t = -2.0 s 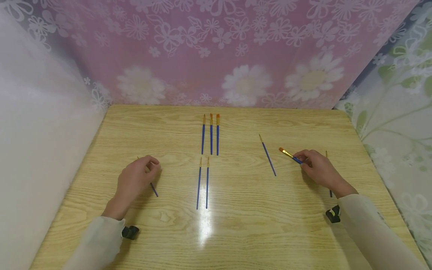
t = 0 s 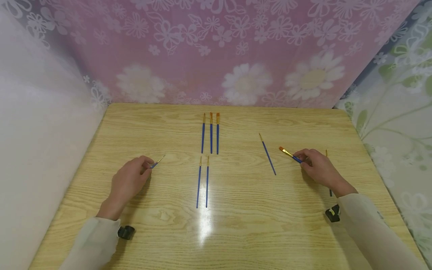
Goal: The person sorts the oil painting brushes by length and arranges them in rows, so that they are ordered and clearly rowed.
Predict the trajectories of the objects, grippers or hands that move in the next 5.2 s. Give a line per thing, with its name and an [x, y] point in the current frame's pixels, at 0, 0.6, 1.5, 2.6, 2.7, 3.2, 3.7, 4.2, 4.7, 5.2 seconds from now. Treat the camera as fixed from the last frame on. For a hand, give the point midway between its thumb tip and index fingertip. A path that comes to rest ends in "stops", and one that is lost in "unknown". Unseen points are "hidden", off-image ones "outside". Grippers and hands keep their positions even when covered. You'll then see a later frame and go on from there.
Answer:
thin blue paintbrush: [151, 168] [152, 170] [171, 172] [213, 182] stops
left hand: [157, 167] [160, 168] [180, 162] [221, 175] [223, 176] [226, 178] [223, 177] [216, 173] [207, 176] [207, 176]

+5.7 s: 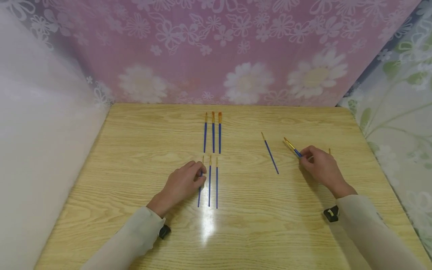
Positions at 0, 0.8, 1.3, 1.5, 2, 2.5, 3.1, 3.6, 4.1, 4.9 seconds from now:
wide blue paintbrush with orange bristles: [300, 155] [265, 150] [247, 140] [242, 134] [232, 131] [229, 132] stops
right hand: [304, 157] [268, 147] [249, 139] [244, 134] [235, 130] [230, 132] [229, 132] [240, 133] [261, 139] [273, 154]

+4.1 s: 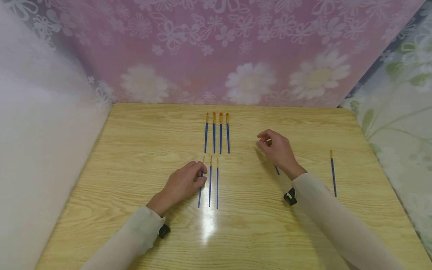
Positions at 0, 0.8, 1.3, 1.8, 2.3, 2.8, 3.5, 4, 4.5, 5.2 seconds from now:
thin blue paintbrush: [271, 154] [271, 153] [268, 154] [262, 162] [243, 177] [227, 181] stops
right hand: [262, 140] [274, 155] [274, 155] [265, 160] [244, 174] [228, 178] [228, 183] [227, 185] [227, 185] [243, 179]

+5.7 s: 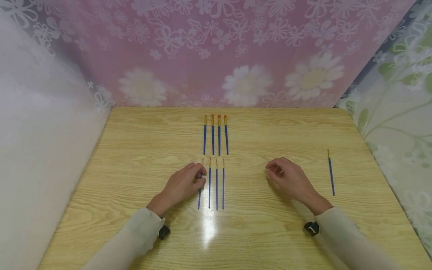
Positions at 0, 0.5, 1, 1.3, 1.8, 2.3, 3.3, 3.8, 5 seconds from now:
thin blue paintbrush: [331, 173] [331, 173] [331, 173] [332, 173] [331, 168] [328, 168] [299, 174] [271, 178] [231, 183]
right hand: [271, 170] [298, 164] [325, 162] [334, 163] [333, 167] [332, 168] [298, 168] [270, 173] [232, 178]

